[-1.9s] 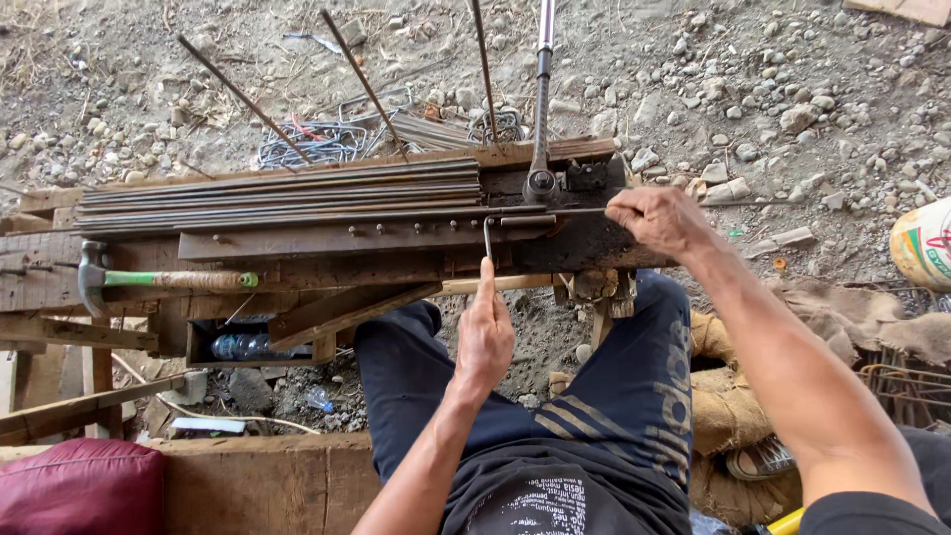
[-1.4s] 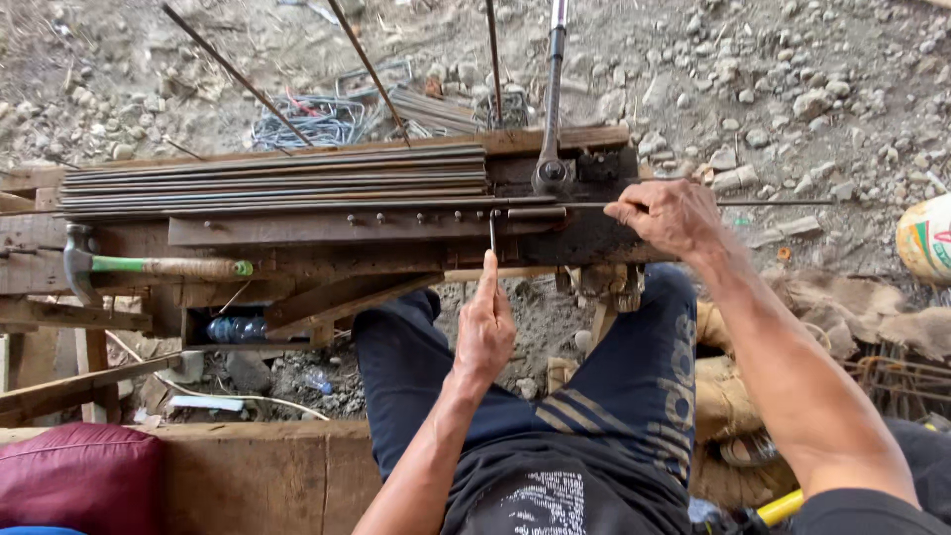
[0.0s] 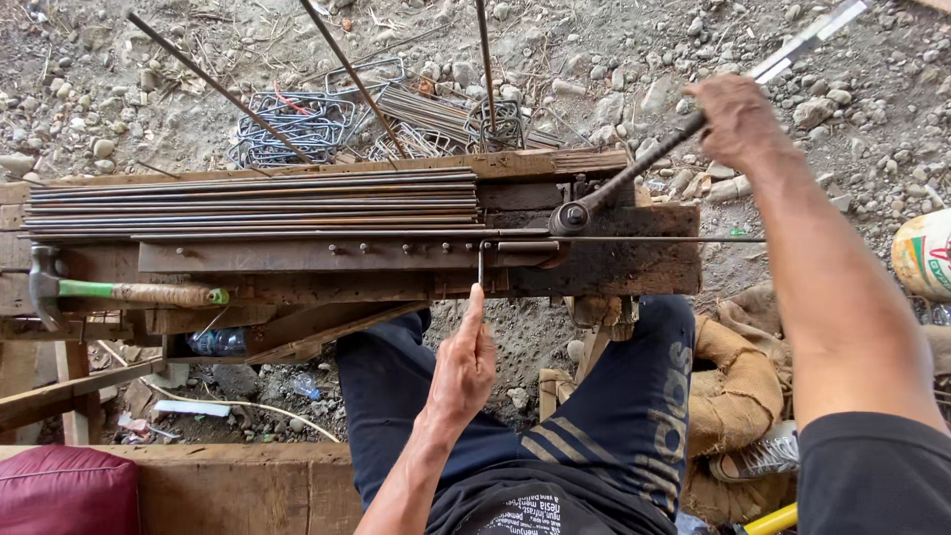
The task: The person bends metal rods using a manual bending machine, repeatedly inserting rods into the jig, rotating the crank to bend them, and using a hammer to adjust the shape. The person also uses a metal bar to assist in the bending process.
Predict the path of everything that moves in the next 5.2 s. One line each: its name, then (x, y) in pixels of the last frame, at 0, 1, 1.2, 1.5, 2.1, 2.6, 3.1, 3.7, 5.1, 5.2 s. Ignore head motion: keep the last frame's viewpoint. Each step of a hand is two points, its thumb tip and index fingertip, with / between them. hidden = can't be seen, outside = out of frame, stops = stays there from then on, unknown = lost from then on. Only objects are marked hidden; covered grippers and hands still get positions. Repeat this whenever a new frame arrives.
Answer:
bending lever with chrome handle: (710, 113) (768, 248) (770, 287) (759, 327) (758, 349) (762, 307) (555, 72) stops
bent metal rod: (580, 239) (584, 289) (574, 297) (562, 307) (558, 305) (563, 307) (588, 340) (548, 297) (490, 262) (481, 262)
left hand: (487, 330)/(473, 286) (484, 325)/(474, 278) (483, 324)/(474, 277) (483, 329)/(480, 284) (486, 333)/(482, 286) (488, 370)/(483, 323) (478, 324)/(500, 320) (487, 210)/(484, 232) (415, 301)/(426, 277) (405, 297)/(415, 276)
right hand: (706, 135)/(684, 95) (761, 252)/(775, 269) (738, 289)/(770, 304) (733, 330)/(760, 341) (730, 351)/(753, 365) (742, 317)/(762, 325) (596, 450)/(600, 372) (612, 289)/(611, 307) (740, 250)/(706, 251) (715, 260)/(683, 258)

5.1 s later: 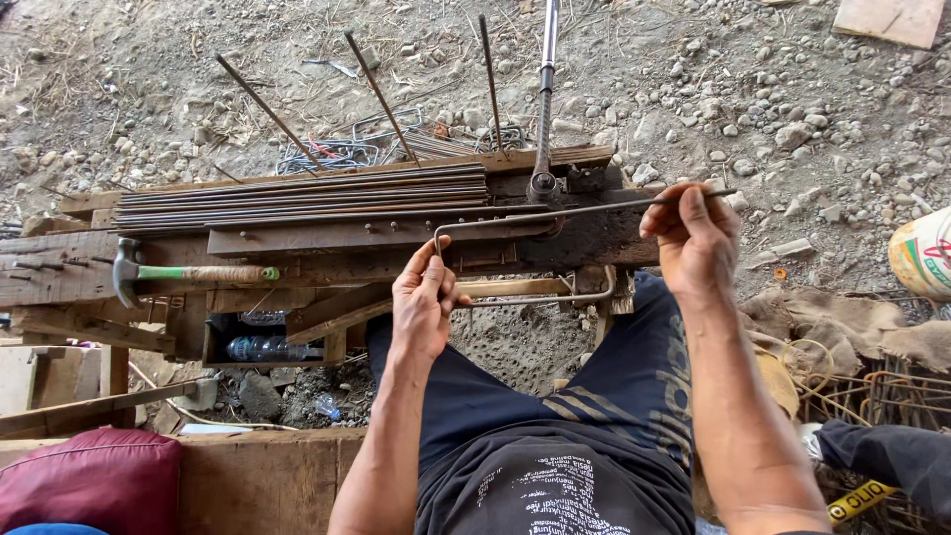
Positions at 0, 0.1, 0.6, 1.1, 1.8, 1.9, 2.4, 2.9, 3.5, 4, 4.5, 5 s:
bending lever with chrome handle: (547, 77) (547, 77) (547, 77) (547, 77) (608, 103) (651, 103) (693, 132) (701, 140) (749, 231) (749, 290) (746, 304) (746, 265)
bent metal rod: (498, 221) (490, 223) (477, 217) (478, 218) (470, 225) (472, 226) (477, 216) stops
left hand: (436, 257)/(444, 239) (427, 256)/(436, 239) (424, 247)/(424, 226) (433, 253)/(424, 225) (431, 259)/(420, 234) (432, 259)/(420, 236) (476, 257)/(459, 218) (557, 284)/(550, 287) stops
right hand: (697, 192)/(671, 197) (679, 203)/(654, 206) (617, 203)/(601, 205) (613, 153)/(617, 170) (609, 110)/(609, 116) (664, 112)/(654, 120) (690, 138)/(708, 141) (700, 146)/(718, 156) (746, 244)/(765, 258) (731, 304)/(760, 311) (730, 317)/(755, 323) (742, 282)/(760, 274)

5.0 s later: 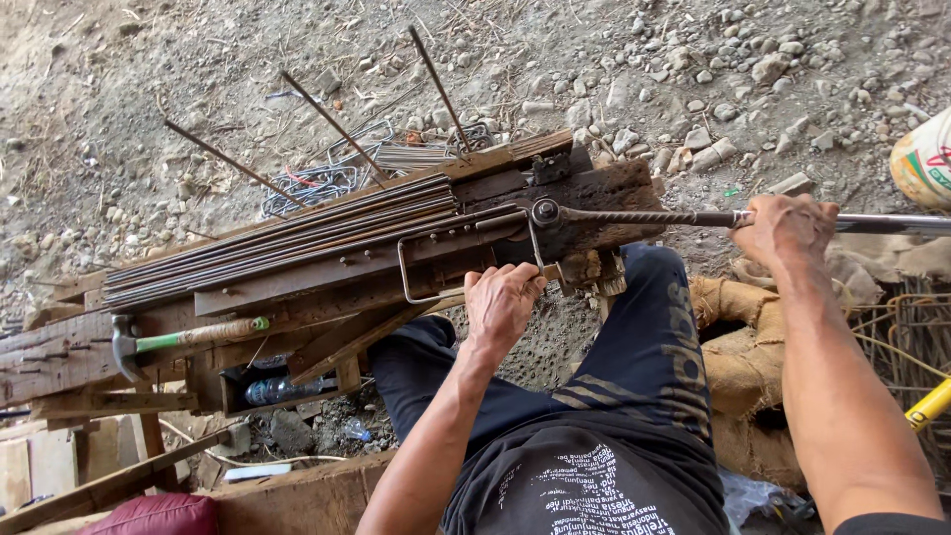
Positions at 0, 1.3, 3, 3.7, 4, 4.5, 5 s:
bending lever with chrome handle: (734, 220) (735, 193) (646, 91) (654, 99) (683, 117) (738, 241) (740, 226)
bent metal rod: (449, 227) (348, 132) (499, 226) (496, 225) (498, 222) stops
left hand: (544, 281)/(538, 282) (396, 241)/(406, 195) (571, 346)/(548, 301) (568, 342)/(544, 297) (565, 339)/(544, 294) (561, 340)/(544, 289) (545, 336)/(537, 282)
right hand: (735, 237)/(753, 224) (731, 197)/(757, 204) (651, 80)/(659, 94) (668, 103)/(676, 107) (696, 99)/(699, 102) (722, 251)/(765, 256) (729, 238)/(763, 244)

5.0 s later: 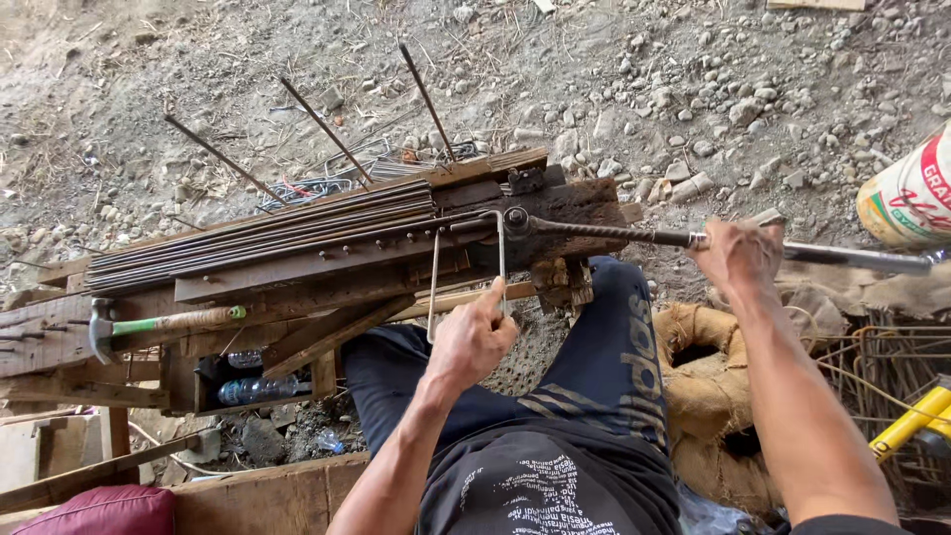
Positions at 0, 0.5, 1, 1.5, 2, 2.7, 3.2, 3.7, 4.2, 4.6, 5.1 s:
bending lever with chrome handle: (692, 239) (686, 219) (689, 291) (703, 285) (710, 276) (705, 251) (683, 240) (464, 95) stops
green-handled claw hammer: (155, 324) (155, 324) (155, 324) (155, 324) (155, 324) (152, 335) (131, 343) (504, 175) (485, 157) (479, 187) (487, 172)
bent metal rod: (470, 218) (465, 220) (410, 185) (375, 166) (360, 182) hidden hidden hidden (384, 177) (383, 204) (384, 206)
left hand: (502, 324)/(499, 276) (511, 319)/(507, 289) (393, 193)/(401, 178) (369, 178)/(377, 164) (347, 207)/(341, 191) (192, 312)/(181, 341) (174, 344)/(178, 339) (468, 261)/(467, 246) (445, 180)/(446, 183) (453, 186)/(454, 175) (451, 190)/(451, 169)
right hand: (685, 252)/(715, 258) (683, 232)/(710, 234) (679, 305)/(704, 310) (678, 289)/(706, 290) (685, 277)/(710, 280) (661, 262)/(673, 236) (649, 237)/(661, 202) (496, 180)/(499, 157) (494, 170)/(497, 172) (479, 192)/(497, 182) (485, 187)/(473, 174)

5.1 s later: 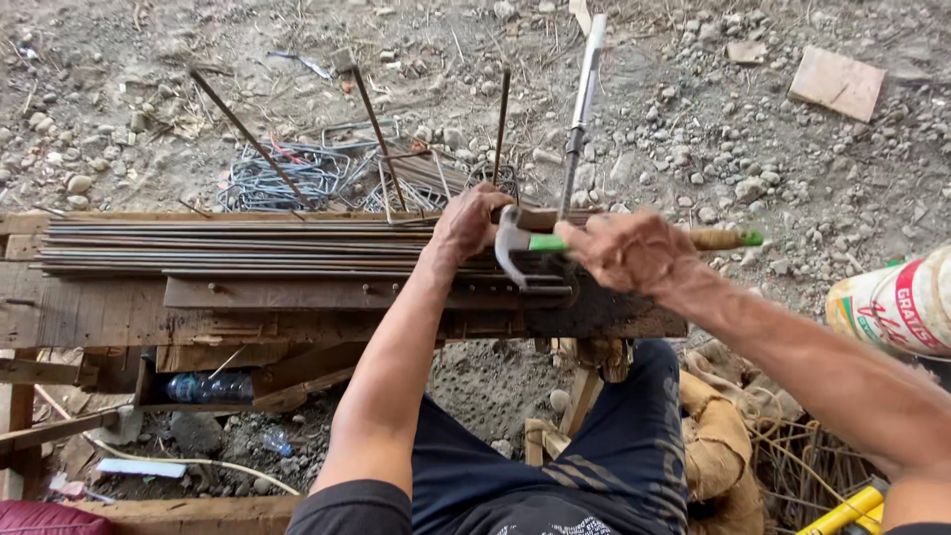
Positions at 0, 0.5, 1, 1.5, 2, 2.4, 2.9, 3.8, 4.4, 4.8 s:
green-handled claw hammer: (594, 242) (583, 227) (585, 214) (596, 209) (641, 258) (384, 336) (117, 352) (138, 331) stops
straight metal rod: hidden hidden hidden hidden hidden hidden hidden hidden (296, 259) (389, 308)
left hand: (512, 226)/(516, 203) (514, 217)/(511, 214) (518, 210)/(515, 211) (517, 214)/(514, 214) (528, 224)/(522, 195) (429, 378)/(429, 358) (179, 347)/(154, 348) (302, 392)/(279, 376) (327, 380)/(322, 360) (401, 306)/(402, 294)
right hand: (575, 250)/(561, 229) (575, 235)/(583, 242) (588, 220)/(588, 232) (583, 230)/(593, 241) (631, 231)/(608, 249) (441, 339)/(433, 310) (547, 360)/(534, 352) (468, 224)/(470, 222) (464, 256)/(463, 260) (565, 383)/(552, 396)

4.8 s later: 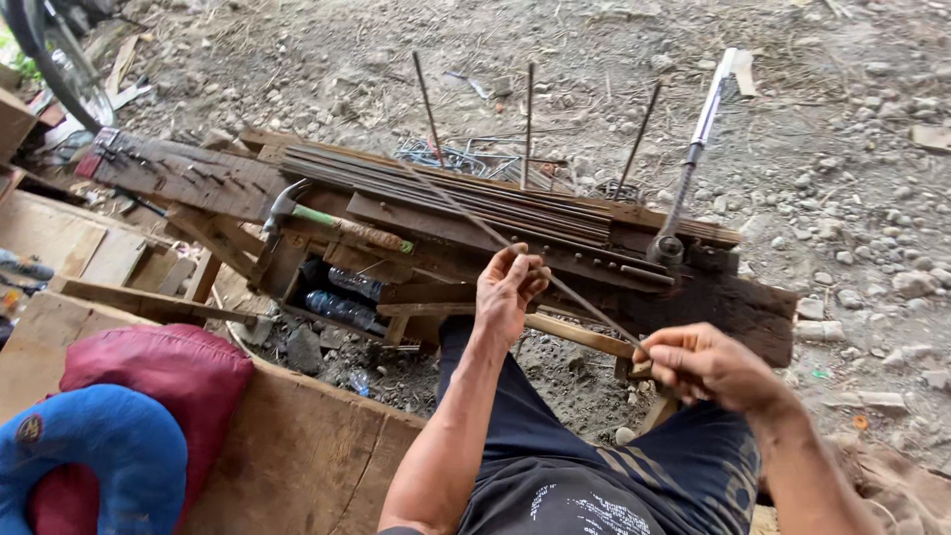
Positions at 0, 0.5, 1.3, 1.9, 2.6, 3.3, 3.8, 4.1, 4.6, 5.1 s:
green-handled claw hammer: (330, 221) (330, 221) (335, 229) (810, 326) (824, 396) (856, 394) outside (855, 371) (832, 376) (823, 389)
straight metal rod: (513, 250) (393, 272) (333, 358) (580, 337) (605, 367) (605, 368) (598, 371) (603, 366) (613, 353) (656, 355)
left hand: (521, 256)/(523, 247) (428, 311)/(430, 305) (349, 415)/(360, 396) (531, 382)/(548, 389) (579, 382)/(586, 387) (580, 380)/(586, 386) (567, 388)/(572, 392) (582, 374)/(581, 387) (612, 359)/(610, 367) (623, 373)/(635, 379)
right hand: (652, 351)/(636, 361) (489, 313)/(484, 303) (396, 263)/(395, 254) (807, 399)/(788, 401) (805, 438)/(802, 432) (823, 431)/(816, 419) (907, 438)/(905, 403) (842, 416)/(815, 404) (817, 419)/(797, 423) (808, 428)/(784, 429)

